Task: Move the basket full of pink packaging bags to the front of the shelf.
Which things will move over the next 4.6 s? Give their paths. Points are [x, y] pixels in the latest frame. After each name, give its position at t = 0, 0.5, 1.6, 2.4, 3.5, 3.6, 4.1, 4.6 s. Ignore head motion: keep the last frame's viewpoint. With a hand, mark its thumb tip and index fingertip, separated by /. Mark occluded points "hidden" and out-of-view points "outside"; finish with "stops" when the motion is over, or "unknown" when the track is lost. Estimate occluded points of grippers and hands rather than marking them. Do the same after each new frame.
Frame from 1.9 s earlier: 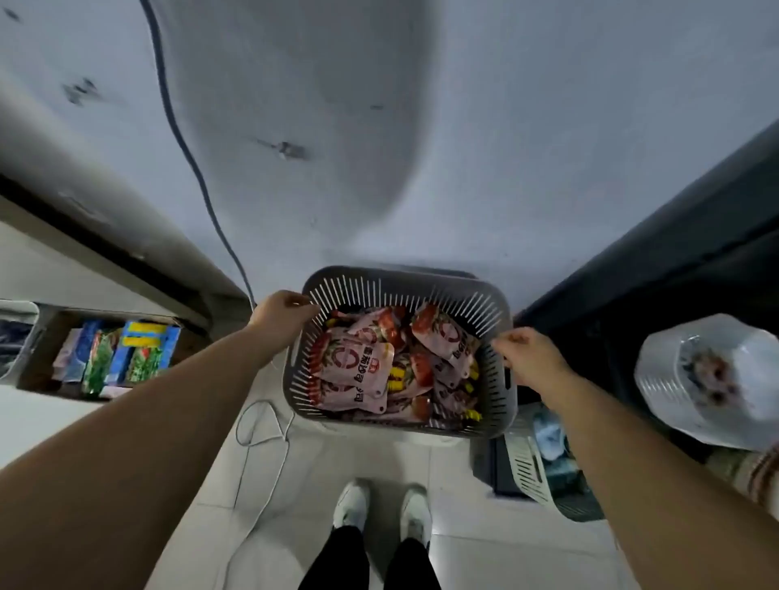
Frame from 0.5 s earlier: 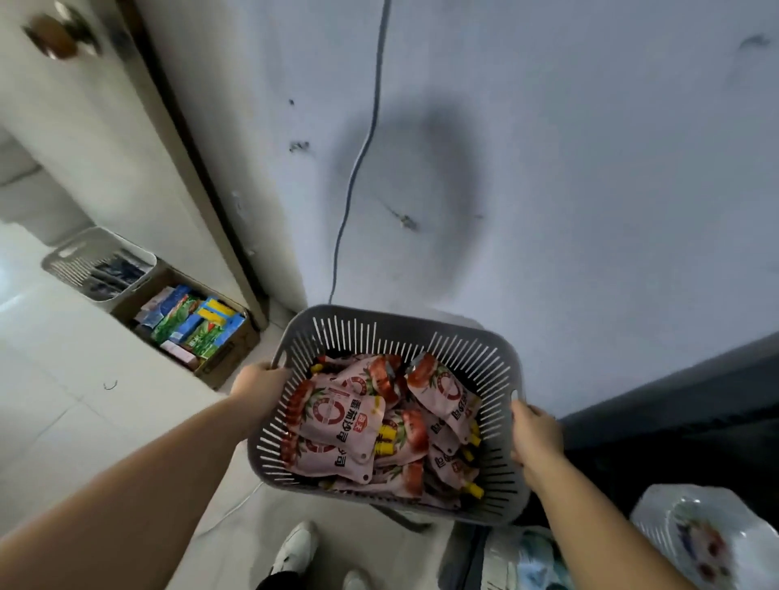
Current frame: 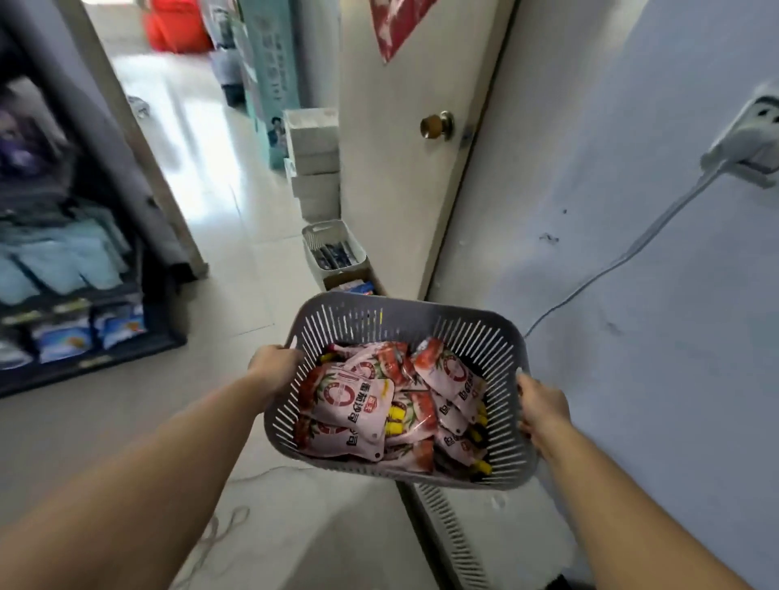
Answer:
gray slotted plastic basket: [399, 389] [127, 403] outside outside outside outside outside outside
pink ketchup pouch with yellow cap: [449, 377] [169, 371] outside outside outside outside outside outside
pink ketchup pouch with yellow cap: [347, 399] [16, 458] outside outside outside outside outside hidden
left hand: [299, 360]/[300, 369] outside outside outside outside outside outside unknown
right hand: [514, 373]/[510, 396] [254, 328]/[254, 341] outside outside outside outside outside outside

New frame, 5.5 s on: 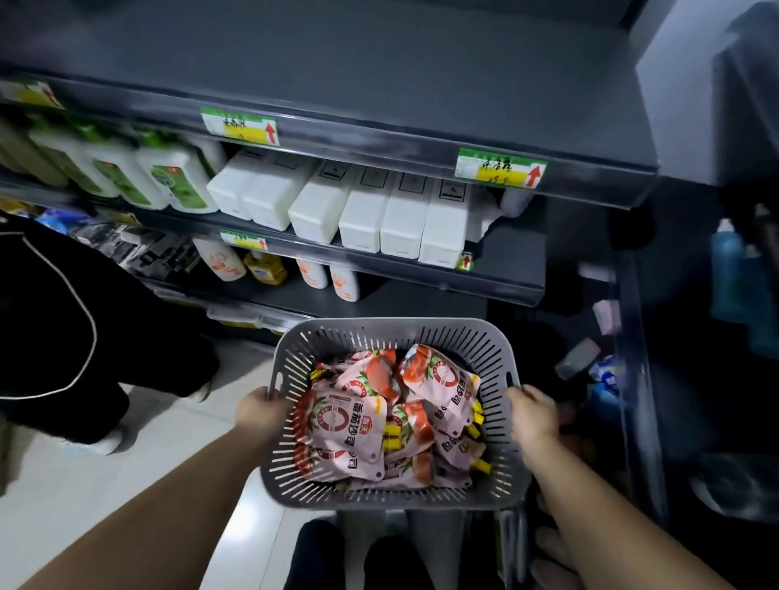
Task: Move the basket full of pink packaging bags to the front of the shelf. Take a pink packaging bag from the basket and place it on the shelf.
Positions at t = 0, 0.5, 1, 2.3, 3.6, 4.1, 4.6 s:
gray slotted plastic basket: [396, 414] [398, 401] stops
pink ketchup pouch with yellow cap: [439, 382] [440, 371] [440, 367] [443, 372] [317, 385] stops
pink ketchup pouch with yellow cap: [342, 422] [346, 407] [348, 404] [339, 399] [372, 401] [372, 398] [375, 390]
left hand: [292, 407]/[291, 406] [298, 394]/[298, 392] [295, 393]/[294, 392] [301, 327]/[296, 321] [337, 383]/[341, 378] [331, 391]/[340, 382] [337, 392]/[341, 376]
right hand: [508, 397]/[513, 405] [502, 386]/[500, 386] [502, 382]/[500, 387] [436, 386]/[439, 382] [377, 420]/[381, 429] [382, 389]/[390, 394] [387, 396]/[391, 392]

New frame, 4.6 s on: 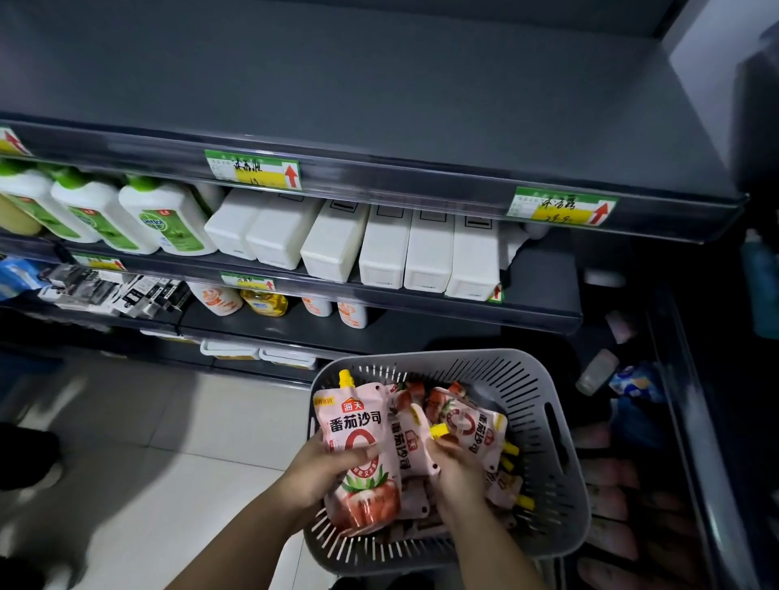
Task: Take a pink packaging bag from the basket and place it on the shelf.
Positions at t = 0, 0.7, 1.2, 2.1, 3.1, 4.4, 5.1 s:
pink ketchup pouch with yellow cap: [359, 457] [356, 440] [366, 425] [487, 439] hidden hidden hidden
pink ketchup pouch with yellow cap: [408, 440] [437, 426] [460, 422] [625, 487] hidden hidden hidden
left hand: [380, 464]/[376, 438] [376, 447]/[370, 428] [379, 430]/[373, 412] [471, 463]/[473, 386] unknown
right hand: [422, 447]/[427, 442] [427, 422]/[445, 418] [457, 419]/[464, 415] [562, 481]/[589, 427] unknown

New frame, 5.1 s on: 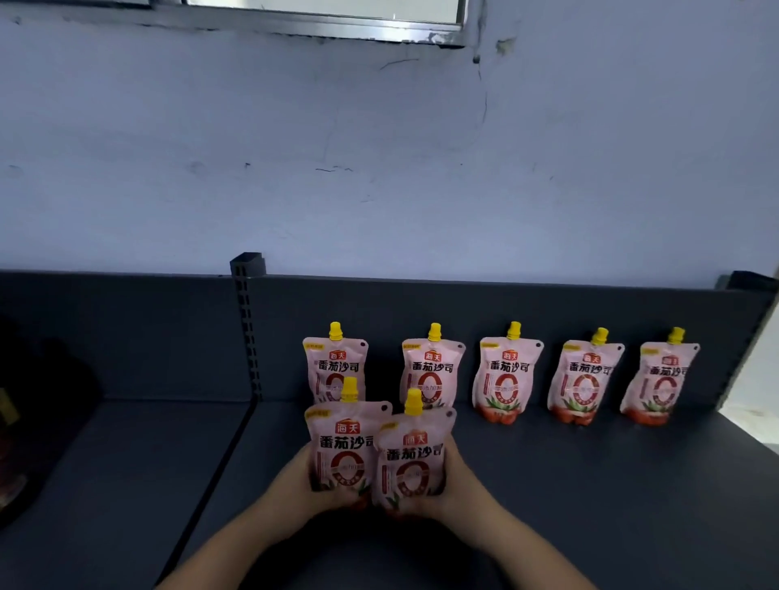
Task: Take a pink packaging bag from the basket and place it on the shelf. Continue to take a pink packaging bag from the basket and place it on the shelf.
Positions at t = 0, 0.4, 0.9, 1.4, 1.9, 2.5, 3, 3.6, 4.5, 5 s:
pink ketchup pouch with yellow cap: [344, 453] [327, 413] [331, 404] [329, 395] [331, 399] [331, 399] [330, 397] [335, 404] hidden hidden
pink ketchup pouch with yellow cap: [413, 460] [429, 421] [431, 408] [431, 400] [429, 403] [429, 399] [430, 398] [437, 407] hidden hidden
left hand: [357, 499]/[352, 449] [333, 457]/[321, 419] [334, 445]/[320, 415] [332, 434]/[316, 408] [334, 439]/[318, 413] [335, 437]/[317, 414] [329, 444]/[297, 414] [259, 488]/[224, 452] unknown
right hand: [396, 501]/[414, 426] [421, 465]/[437, 425] [422, 444]/[436, 413] [420, 437]/[438, 413] [419, 435]/[438, 420] [418, 433]/[437, 417] [425, 435]/[452, 424] [352, 475]/[378, 447] unknown

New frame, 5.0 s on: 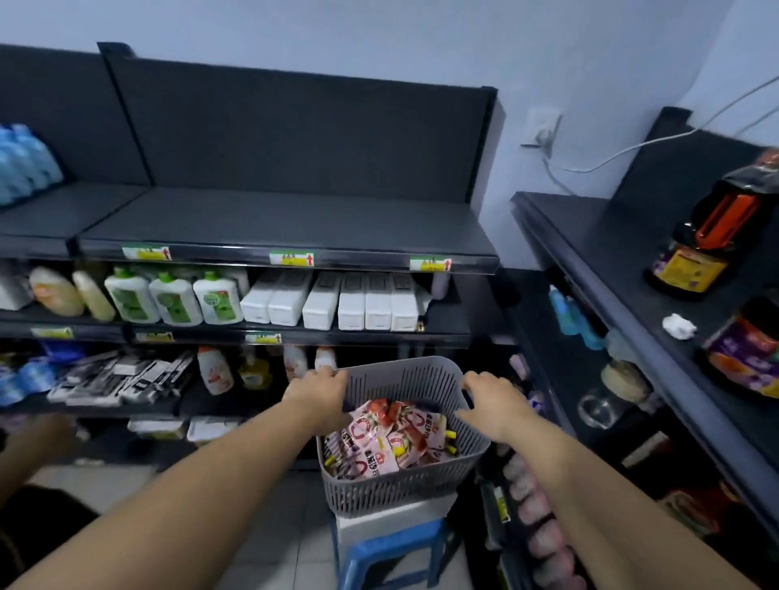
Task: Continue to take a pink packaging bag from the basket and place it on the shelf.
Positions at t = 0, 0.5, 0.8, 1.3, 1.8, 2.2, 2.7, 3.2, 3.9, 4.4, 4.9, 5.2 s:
pink ketchup pouch with yellow cap: hidden [368, 417] [368, 417] [361, 420] [382, 407] [370, 394] [372, 397] [362, 399] [344, 393] [353, 411] [352, 416] [352, 419]
left hand: [356, 418]/[342, 379] [365, 449]/[350, 426] [369, 462]/[357, 444] [363, 466]/[353, 464] [385, 435]/[374, 457] [389, 403]/[381, 408] [392, 409]/[382, 402] [372, 398]/[362, 399] [351, 398]/[346, 391] [361, 413]/[351, 409] [363, 416]/[351, 413] [363, 419]/[351, 417]
right hand: [453, 410]/[462, 387] [420, 432]/[415, 413] [405, 438]/[402, 427] [371, 423]/[377, 402] [395, 403]/[394, 403] [393, 413]/[389, 415] [381, 405]/[379, 411] [369, 404]/[368, 403] [385, 455]/[376, 456] [391, 421]/[405, 401] [390, 428]/[401, 419] [398, 404]/[398, 399]

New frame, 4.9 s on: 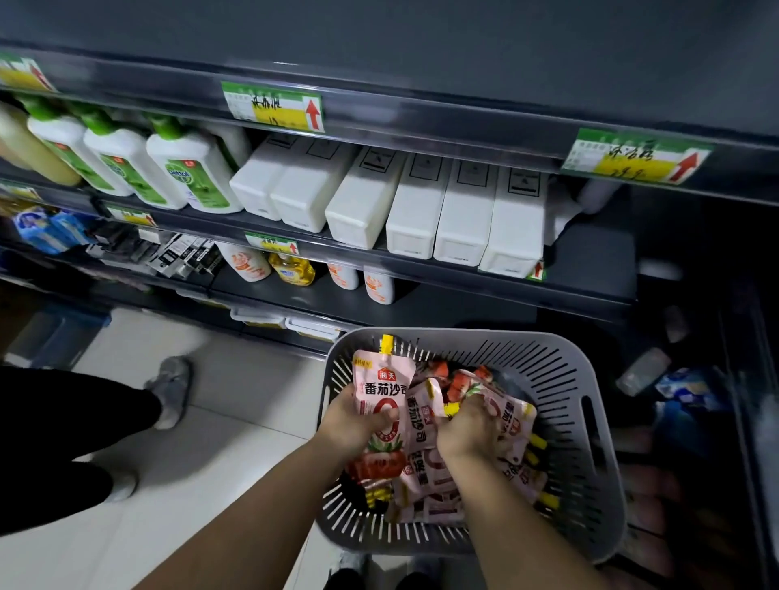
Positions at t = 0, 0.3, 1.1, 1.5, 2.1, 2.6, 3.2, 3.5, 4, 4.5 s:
pink ketchup pouch with yellow cap: [380, 416] [381, 418] [383, 417] [380, 418] [397, 413] [400, 379] [579, 478] hidden hidden hidden
pink ketchup pouch with yellow cap: [421, 414] [428, 394] [461, 399] [452, 412] [476, 414] [517, 405] outside hidden hidden hidden
left hand: [400, 418]/[384, 399] [399, 419]/[385, 402] [400, 419]/[387, 404] [398, 418]/[385, 406] [417, 418]/[407, 401] [418, 396]/[420, 368] outside/[602, 408] unknown
right hand: [445, 419]/[466, 406] [465, 388]/[468, 375] [482, 377]/[486, 376] [442, 388]/[505, 395] [476, 399]/[477, 392] [500, 416]/[491, 384] outside unknown

